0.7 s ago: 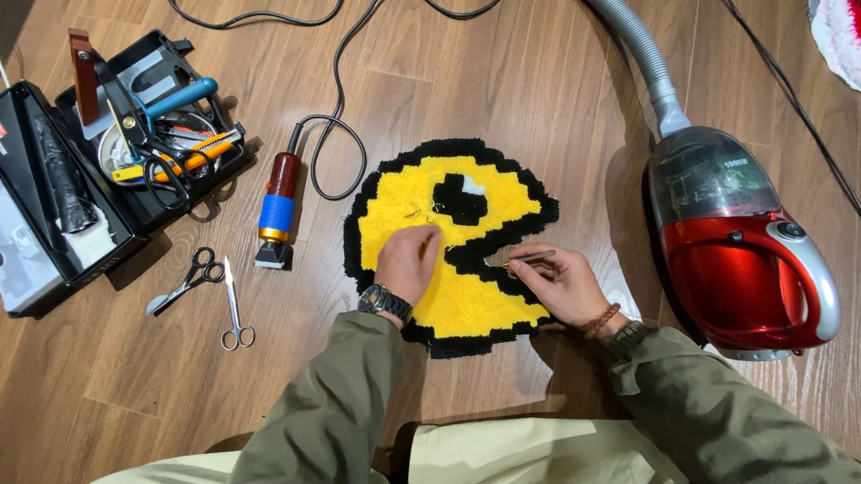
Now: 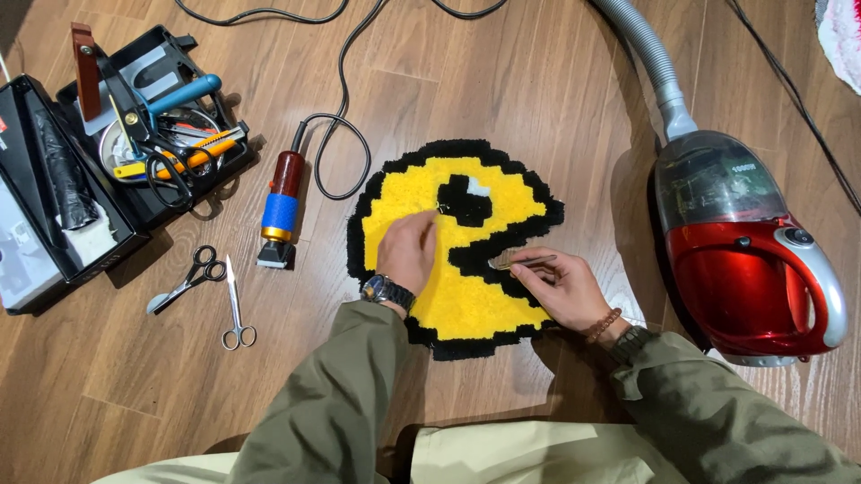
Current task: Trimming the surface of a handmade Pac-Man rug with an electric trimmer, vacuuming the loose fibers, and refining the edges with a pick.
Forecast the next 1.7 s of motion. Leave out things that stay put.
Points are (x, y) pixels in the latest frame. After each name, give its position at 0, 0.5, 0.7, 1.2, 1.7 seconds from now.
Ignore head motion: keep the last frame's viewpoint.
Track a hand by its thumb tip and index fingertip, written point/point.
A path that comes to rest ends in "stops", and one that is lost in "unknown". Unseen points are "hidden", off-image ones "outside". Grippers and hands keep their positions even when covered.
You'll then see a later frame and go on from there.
small metal tweezers: (530, 261) (523, 265) (523, 265) (509, 269) (481, 270)
left hand: (432, 229)/(436, 216) (455, 257)/(423, 225) (442, 265)/(420, 226) stops
right hand: (518, 271)/(511, 259) (514, 274)/(508, 259) (513, 272)/(507, 257) (499, 275)/(494, 260) (469, 274)/(463, 264)

